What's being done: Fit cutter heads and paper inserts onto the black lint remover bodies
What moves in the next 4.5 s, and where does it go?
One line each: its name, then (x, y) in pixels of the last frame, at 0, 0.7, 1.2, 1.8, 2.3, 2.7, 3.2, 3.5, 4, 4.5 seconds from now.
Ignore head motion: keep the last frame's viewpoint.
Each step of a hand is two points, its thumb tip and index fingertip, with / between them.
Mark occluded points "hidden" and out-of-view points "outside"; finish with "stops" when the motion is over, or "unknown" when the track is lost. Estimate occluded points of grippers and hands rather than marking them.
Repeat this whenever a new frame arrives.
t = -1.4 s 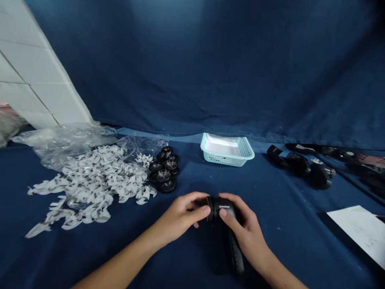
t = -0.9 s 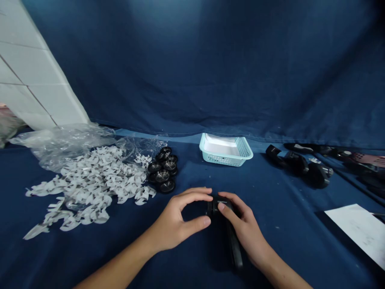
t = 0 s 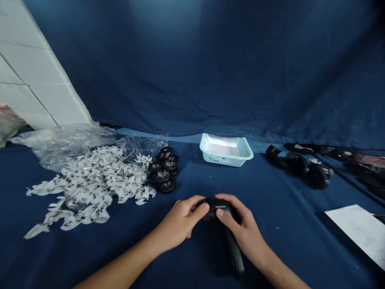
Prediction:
left hand: (208, 204)/(209, 201) (210, 208)/(208, 196) (214, 219)/(210, 198) (211, 207)/(208, 200) (213, 215)/(210, 205) (215, 220)/(209, 206) (215, 219)/(208, 204) (215, 218)/(209, 204) (214, 219)/(208, 204) (214, 216)/(209, 203)

